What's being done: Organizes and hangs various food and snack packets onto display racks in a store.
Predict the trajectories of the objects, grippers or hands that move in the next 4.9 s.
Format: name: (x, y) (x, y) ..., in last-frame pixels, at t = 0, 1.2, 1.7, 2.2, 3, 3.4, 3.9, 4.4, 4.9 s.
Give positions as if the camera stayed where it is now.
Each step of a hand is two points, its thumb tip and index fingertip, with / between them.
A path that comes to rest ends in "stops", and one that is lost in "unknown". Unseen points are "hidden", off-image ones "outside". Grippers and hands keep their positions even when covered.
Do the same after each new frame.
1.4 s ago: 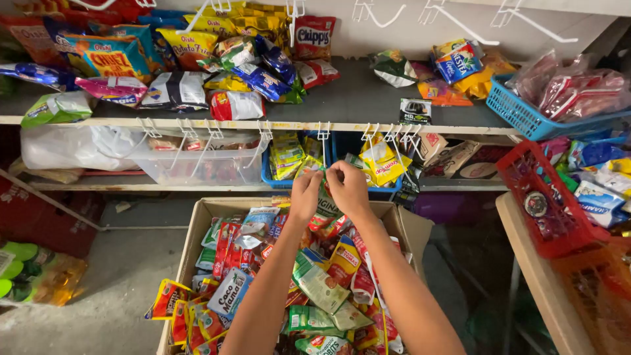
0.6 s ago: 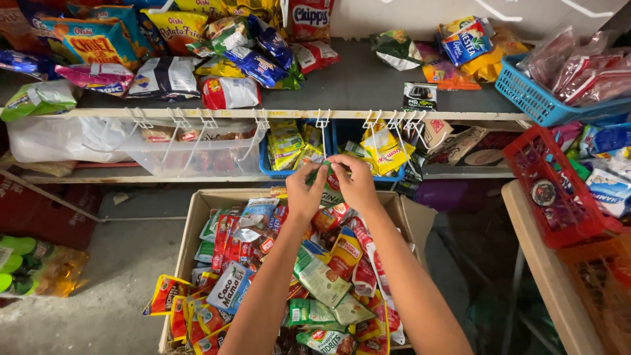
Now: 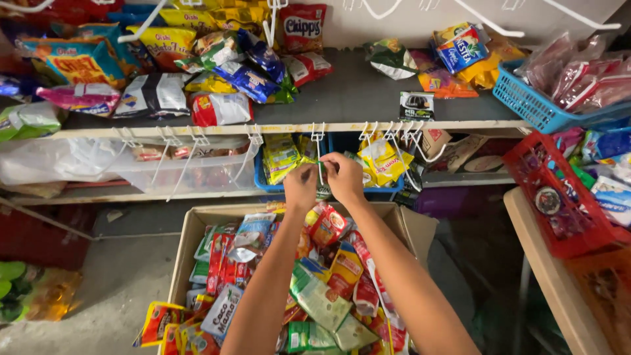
green Del Monte Original sauce pouch: (322, 185) (316, 159) stops
yellow and red Mang Tomas pouch: (344, 270) (344, 257) (342, 263) (331, 235) (361, 72) (373, 55) (376, 64) (382, 64) (374, 64)
green Del Monte Original sauce pouch: (319, 299) (320, 304) (307, 317) stops
left hand: (315, 167)/(314, 167) (330, 275)/(331, 261) (336, 270)/(327, 261) (324, 229)/(321, 226) (363, 3)/(362, 10) outside outside/(365, 2) outside outside
right hand: (325, 162)/(322, 158) (334, 273)/(329, 267) (346, 272)/(351, 268) (350, 227)/(354, 223) (397, 15)/(385, 13) outside outside outside/(387, 0) outside

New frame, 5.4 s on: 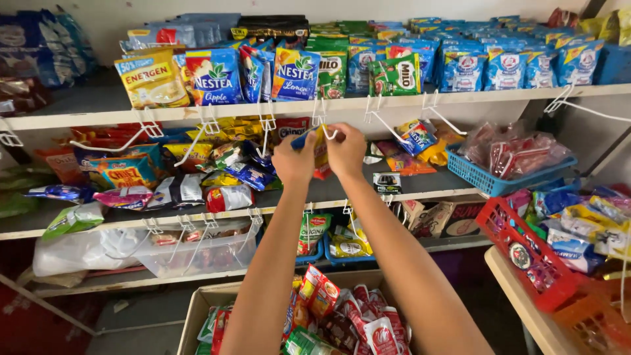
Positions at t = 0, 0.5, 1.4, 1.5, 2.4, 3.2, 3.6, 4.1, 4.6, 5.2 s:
yellow and red Mang Tomas pouch: (317, 150) (319, 136) hidden hidden (310, 161) stops
green Del Monte Original sauce pouch: (308, 344) (308, 344) outside outside (326, 344) (319, 312) (314, 301) (315, 281) (315, 268) (313, 233)
left hand: (312, 135)/(302, 139) (317, 147)/(298, 133) outside/(337, 351) outside (326, 346)/(325, 339) (318, 275)/(324, 277) (308, 265)/(310, 270) (306, 255)/(309, 253) (306, 244)/(309, 245) (305, 223)/(304, 224)
right hand: (328, 130)/(331, 126) (327, 138)/(332, 126) outside outside/(337, 352) (350, 314)/(343, 317) (313, 274)/(316, 269) (314, 267)/(315, 260) (316, 248)/(320, 249) (313, 241)/(316, 242) (314, 235)/(313, 215)

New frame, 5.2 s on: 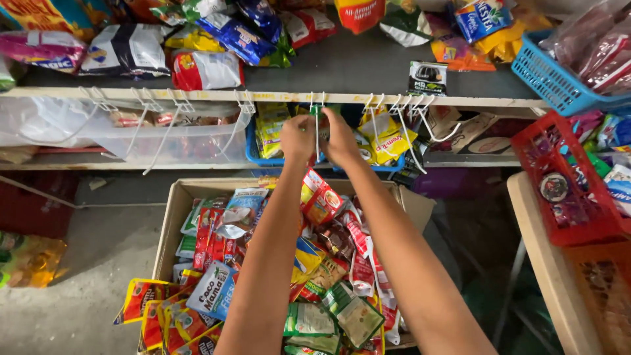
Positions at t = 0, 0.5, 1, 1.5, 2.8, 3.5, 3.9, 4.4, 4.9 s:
green Del Monte Original sauce pouch: (311, 320) (311, 320) (301, 331) (304, 322) (317, 212) (311, 186) (310, 178) (307, 166) (316, 145)
left hand: (311, 119)/(309, 119) (325, 231)/(317, 217) outside/(329, 352) (317, 351)/(320, 338) (309, 190)/(308, 184) (299, 164)/(300, 161) (303, 167)/(302, 161) (307, 167)/(305, 161) (309, 140)/(309, 137)
right hand: (320, 136)/(323, 109) (338, 227)/(335, 213) outside/(333, 337) outside/(341, 347) (325, 188)/(329, 186) (316, 160)/(318, 161) (319, 160)/(320, 164) (320, 161)/(322, 162) (324, 137)/(327, 136)

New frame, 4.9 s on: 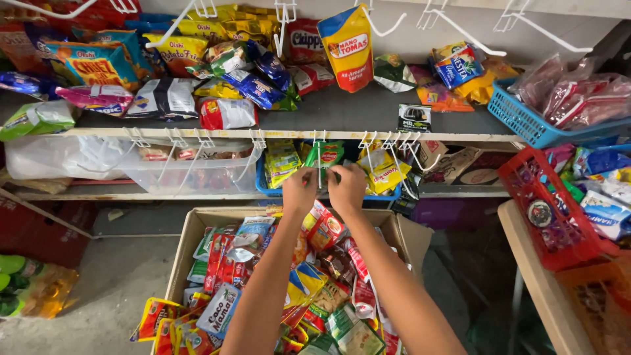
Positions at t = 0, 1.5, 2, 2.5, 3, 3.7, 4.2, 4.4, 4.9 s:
green Del Monte pineapple Tidbits pouch: (356, 333) (367, 351) (361, 330) (347, 302) (314, 246) (307, 202) (308, 183) (310, 175) (316, 175)
left hand: (315, 173)/(314, 170) outside/(369, 342) outside (343, 304)/(341, 301) (314, 245)/(309, 239) (306, 192)/(297, 186) (309, 179)/(281, 175) (307, 174)/(286, 169) (309, 199)/(288, 180)
right hand: (328, 170)/(331, 169) (382, 354)/(372, 332) (391, 353)/(391, 337) (374, 305)/(374, 302) (334, 234)/(335, 229) (321, 188)/(324, 184) (322, 170)/(326, 169) (323, 158)/(326, 157) (328, 185)/(336, 174)

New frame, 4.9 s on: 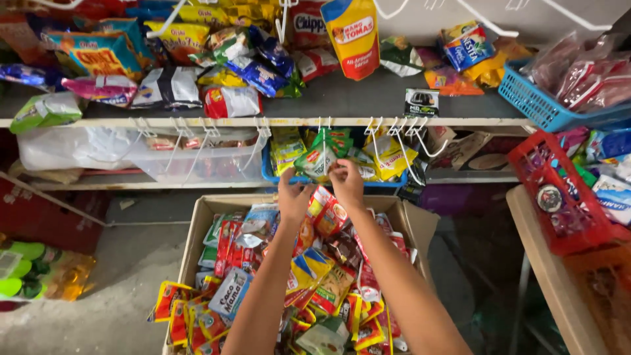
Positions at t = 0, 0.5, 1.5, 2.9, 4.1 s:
green Del Monte pineapple Tidbits pouch: (323, 337) (323, 337) (335, 354) (305, 199) (308, 168)
yellow and red Mang Tomas pouch: (306, 271) (276, 289) (297, 283) stops
left hand: (311, 187)/(290, 168) (326, 288)/(323, 273) (330, 325)/(328, 323) (295, 175)/(295, 174) (306, 169)/(290, 160)
right hand: (330, 172)/(338, 162) (328, 268)/(326, 259) (349, 332)/(347, 331) (320, 171)/(317, 172) (322, 156)/(326, 152)

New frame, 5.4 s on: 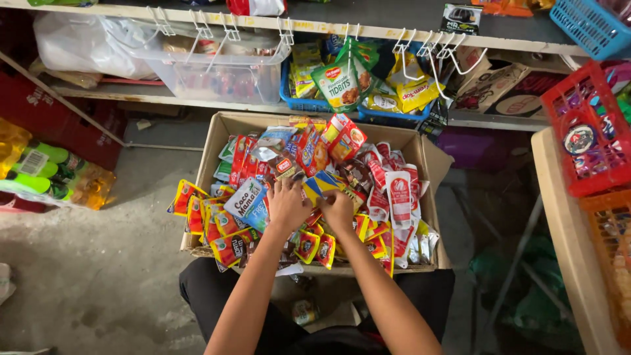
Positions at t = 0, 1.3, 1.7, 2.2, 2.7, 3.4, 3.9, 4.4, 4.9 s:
yellow and red Mang Tomas pouch: (314, 192) (408, 34) outside outside outside outside outside outside hidden
left hand: (307, 199)/(300, 180) (393, 0)/outside outside outside outside outside (365, 62)/(363, 55) (324, 205)/(320, 189) (327, 199)/(310, 183)
right hand: (318, 198)/(324, 195) outside/(413, 5) outside outside outside outside (377, 58)/(378, 45) (336, 190)/(337, 182) (331, 195)/(341, 185)

